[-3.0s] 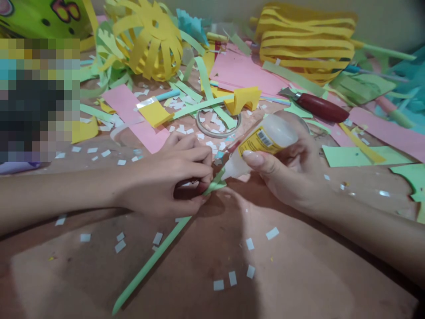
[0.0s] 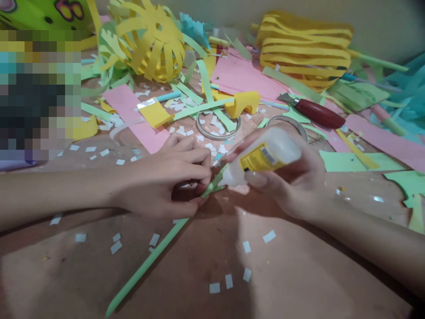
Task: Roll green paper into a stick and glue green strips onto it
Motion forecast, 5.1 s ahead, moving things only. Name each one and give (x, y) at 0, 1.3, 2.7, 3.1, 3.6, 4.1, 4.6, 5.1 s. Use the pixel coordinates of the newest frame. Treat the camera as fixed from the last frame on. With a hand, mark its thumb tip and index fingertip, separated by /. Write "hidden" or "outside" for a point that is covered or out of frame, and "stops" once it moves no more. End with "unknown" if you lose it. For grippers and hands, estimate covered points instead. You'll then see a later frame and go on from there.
clear glue bottle with yellow label: (262, 156) (264, 151) (264, 149) (266, 135) (257, 147) (267, 138) (261, 144) (267, 144)
right hand: (243, 173)/(242, 152) (255, 171)/(251, 146) (252, 164)/(246, 143) (271, 129)/(247, 125) (243, 152)/(243, 140) (267, 132)/(253, 127) (251, 150)/(250, 140) (256, 147)/(252, 136)

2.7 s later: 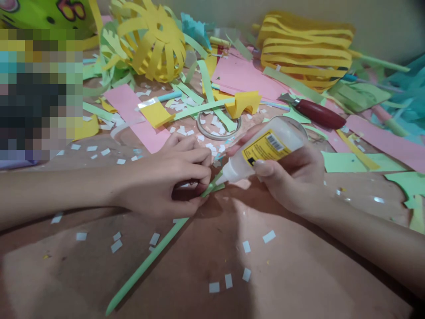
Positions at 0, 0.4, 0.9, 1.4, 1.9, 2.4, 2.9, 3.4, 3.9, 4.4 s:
clear glue bottle with yellow label: (264, 149) (266, 135) (257, 147) (267, 138) (261, 144) (267, 144) (275, 131) (266, 147) (283, 144) (272, 145)
left hand: (200, 194)/(194, 196) (202, 195)/(194, 195) (200, 196)/(194, 197) (200, 196)/(192, 196) (201, 195)/(192, 195) (201, 196)/(191, 194) (198, 193)/(219, 172) (203, 194)/(211, 180) (206, 195)/(218, 177) (209, 201)/(218, 170)
right hand: (252, 164)/(246, 143) (271, 129)/(247, 125) (243, 152)/(243, 140) (267, 132)/(253, 127) (252, 150)/(250, 140) (256, 147)/(253, 136) (287, 108)/(259, 122) (261, 151)/(249, 140) (264, 154)/(264, 138) (255, 153)/(255, 144)

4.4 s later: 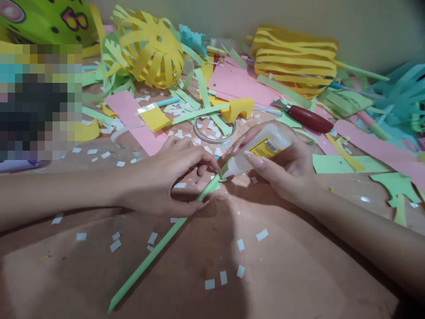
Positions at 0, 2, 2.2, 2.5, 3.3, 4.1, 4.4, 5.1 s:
clear glue bottle with yellow label: (260, 149) (260, 159) (260, 159) (263, 160) (270, 164) (259, 160) (262, 158) (266, 154)
right hand: (246, 156)/(246, 147) (240, 180)/(250, 163) (240, 184)/(250, 163) (242, 182)/(249, 162) (249, 186)/(254, 166) (246, 194)/(244, 163) (244, 187)/(248, 159) (250, 174)/(254, 155)

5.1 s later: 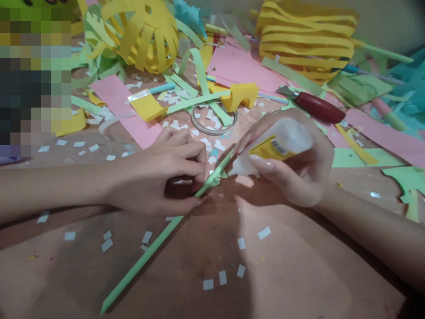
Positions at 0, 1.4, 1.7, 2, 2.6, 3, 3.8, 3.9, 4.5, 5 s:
clear glue bottle with yellow label: (274, 145) (264, 178) (258, 181) (267, 167) (284, 140) (267, 149) (284, 139) hidden outside (350, 26)
rolled green paper stick: (185, 213) (184, 213) (184, 213) (184, 213) (184, 214) (184, 214) (185, 212) (184, 213) (178, 187) (198, 164)
left hand: (197, 195)/(187, 193) (194, 194)/(188, 192) (197, 195)/(188, 193) (193, 195)/(187, 192) (197, 195)/(189, 193) (197, 196)/(189, 192) (197, 196)/(187, 192) (199, 193)/(182, 193) (185, 189)/(173, 188) (203, 176)/(191, 182)
right hand: (254, 168)/(259, 146) (243, 205)/(244, 191) (240, 217)/(239, 188) unknown

